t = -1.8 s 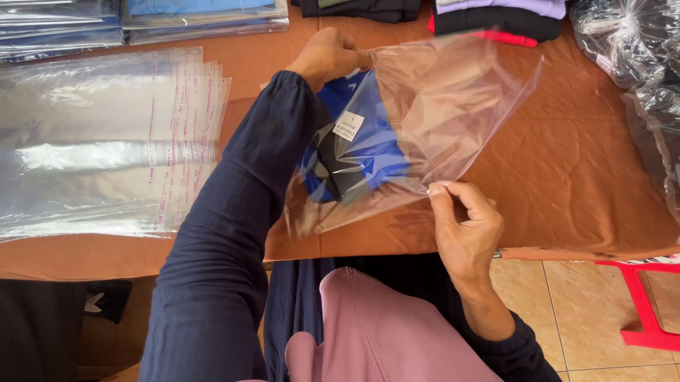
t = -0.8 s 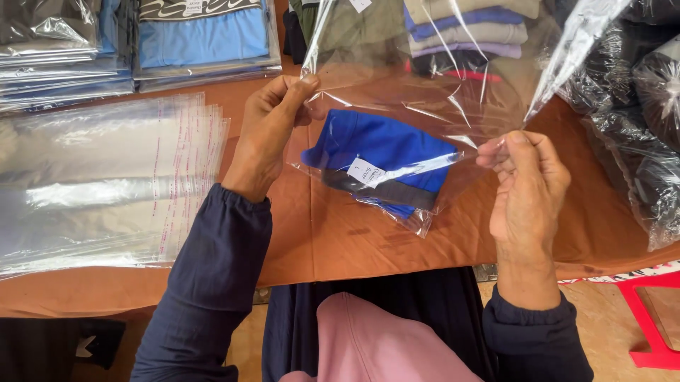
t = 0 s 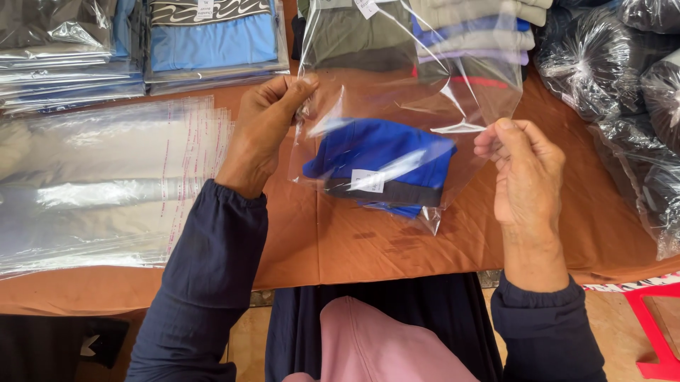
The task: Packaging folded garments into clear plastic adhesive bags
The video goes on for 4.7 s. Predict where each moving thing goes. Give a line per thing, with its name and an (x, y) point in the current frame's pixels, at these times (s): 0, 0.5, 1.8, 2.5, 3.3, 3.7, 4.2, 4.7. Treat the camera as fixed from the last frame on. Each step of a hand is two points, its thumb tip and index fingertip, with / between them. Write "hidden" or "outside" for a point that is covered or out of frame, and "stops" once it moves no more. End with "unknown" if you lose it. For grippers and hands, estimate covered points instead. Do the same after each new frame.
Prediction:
clear plastic bag with blue boxer shorts: (393, 143) (411, 126) (389, 192) (385, 192) (383, 198) (387, 189) stops
left hand: (314, 78)/(305, 107) (321, 116)/(318, 134) (312, 227)/(308, 247) (304, 229)/(296, 255) (299, 250)/(292, 254) (389, 215)/(358, 153) (391, 205)/(367, 151) (390, 201)/(366, 153)
right hand: (499, 125)/(491, 133) (528, 149)/(519, 146) (463, 237)/(471, 260) (468, 238)/(467, 255) (462, 249)/(474, 264) (440, 219)/(451, 168) (416, 219)/(421, 172) (415, 218)/(421, 172)

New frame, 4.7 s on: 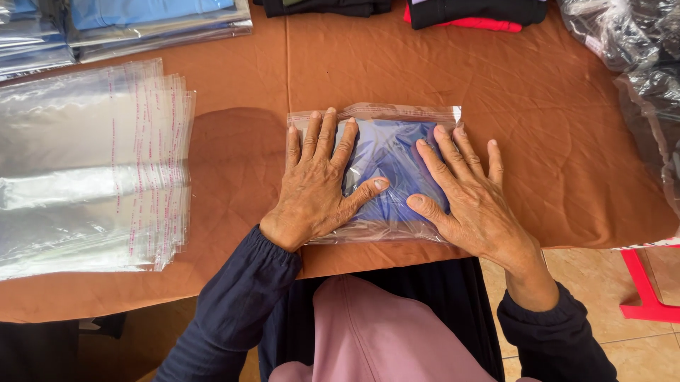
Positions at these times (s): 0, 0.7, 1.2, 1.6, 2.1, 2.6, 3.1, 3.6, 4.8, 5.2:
clear plastic bag with blue boxer shorts: (379, 172) (377, 168) (376, 180) (373, 181) (374, 182) (375, 179) (361, 196) (312, 158) (374, 150) (381, 149)
left hand: (383, 184)/(354, 122) (385, 184)/(354, 116) (320, 256)/(307, 215) (296, 247)/(298, 238) (295, 247)/(299, 235) (294, 241)/(301, 229) (247, 152)/(258, 146) outside/(304, 23) (303, 106)/(301, 109) (308, 119)/(296, 94)
right hand: (414, 201)/(421, 144) (415, 199)/(420, 142) (439, 256)/(445, 205) (443, 248)/(442, 222) (443, 246)/(439, 228) (447, 231)/(441, 225) (439, 236)/(430, 233) (408, 209)/(395, 217) (421, 104)/(419, 83) (398, 64)/(399, 57)

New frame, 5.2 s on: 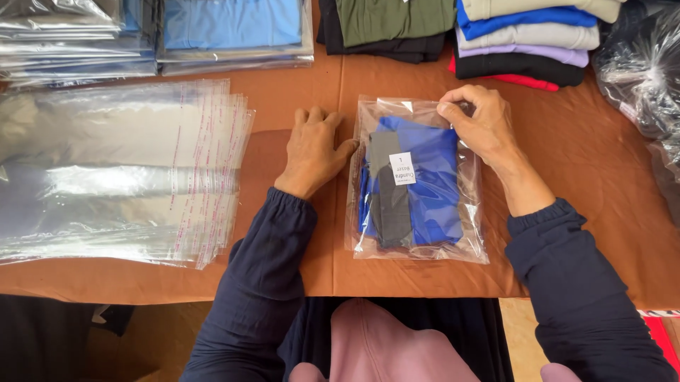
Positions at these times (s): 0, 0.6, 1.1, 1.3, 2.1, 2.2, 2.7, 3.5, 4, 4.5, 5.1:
clear plastic bag with blue boxer shorts: (415, 179) (417, 173) (414, 174) (414, 173) (420, 183) (420, 183) (416, 171) (411, 163) (415, 170) (418, 187) (421, 177)
left hand: (352, 145)/(343, 123) (358, 146)/(341, 114) (357, 137)/(343, 110) (376, 145)/(351, 108) (412, 159)/(388, 100) (436, 183)/(416, 118) (444, 205)/(423, 135) (442, 202)/(420, 133) (435, 191)/(423, 129) (380, 97)/(381, 90) (369, 95)/(372, 79)
right hand: (439, 106)/(440, 100) (452, 101)/(449, 104) (445, 104)/(444, 109) (444, 101)/(440, 100) (434, 148)/(437, 105) (422, 181)/(422, 129) (411, 201)/(409, 150) (406, 202)/(403, 149) (415, 192)/(409, 149) (479, 102)/(472, 96) (474, 98)/(467, 91)

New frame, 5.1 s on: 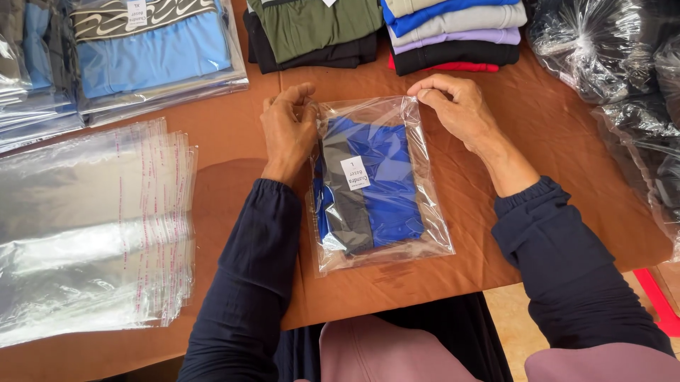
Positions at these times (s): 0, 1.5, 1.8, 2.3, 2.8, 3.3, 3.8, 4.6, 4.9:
clear plastic bag with blue boxer shorts: (378, 184) (370, 182) (372, 182) (375, 188) (377, 195) (373, 184) (370, 185) (372, 196) (373, 195)
left hand: (312, 108)/(312, 91) (421, 253)/(397, 188) (422, 254)/(398, 191) (416, 263)/(402, 197) (418, 241)/(371, 177) (412, 232)/(365, 176) (412, 234)/(365, 179) (397, 249)/(346, 192) (393, 252)/(347, 198)
right hand: (416, 96)/(408, 90) (412, 99)/(412, 104) (416, 99)/(415, 106) (430, 107)/(421, 106) (370, 163)/(361, 117) (366, 161)/(357, 120) (366, 167)/(357, 124) (336, 164)/(325, 123) (329, 167)/(317, 127)

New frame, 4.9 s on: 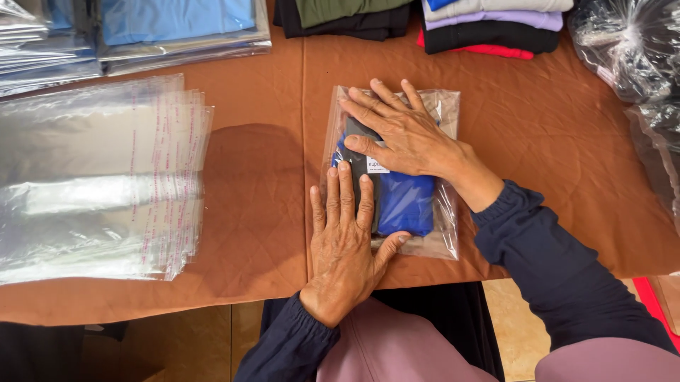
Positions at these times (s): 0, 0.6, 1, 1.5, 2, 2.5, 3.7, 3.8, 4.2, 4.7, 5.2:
left hand: (408, 232)/(366, 175) (406, 217)/(364, 151) (410, 151)/(386, 95) (408, 151)/(383, 103) (408, 150)/(385, 102) (425, 245)/(393, 178) (421, 272)/(389, 205) (420, 277)/(389, 211) (419, 278)/(388, 211) (419, 280)/(387, 211) (405, 287)/(371, 219)
right hand: (350, 141)/(342, 99) (434, 137)/(426, 88) (419, 246)/(419, 188) (417, 257)/(418, 202) (418, 257)/(417, 202) (444, 177)/(445, 123) (439, 151)/(440, 100) (433, 162)/(433, 104) (422, 180)/(420, 119) (418, 182)/(417, 120) (446, 192)/(446, 123)

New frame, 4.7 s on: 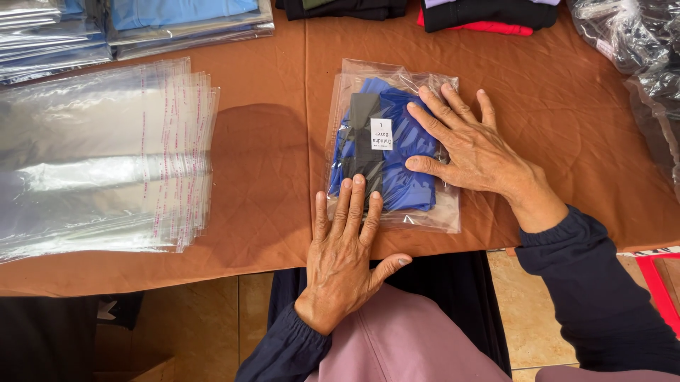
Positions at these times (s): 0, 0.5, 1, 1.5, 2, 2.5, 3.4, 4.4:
left hand: (412, 258)/(380, 191) (397, 265)/(364, 198) (398, 263)/(364, 197) (400, 262)/(365, 195) (418, 161)/(392, 94) (430, 121)/(408, 76) stops
right hand: (411, 164)/(410, 104) (438, 172)/(437, 105) (426, 198)/(422, 132) (426, 195)/(421, 130) (408, 228)/(405, 166) (400, 224)/(398, 173) stops

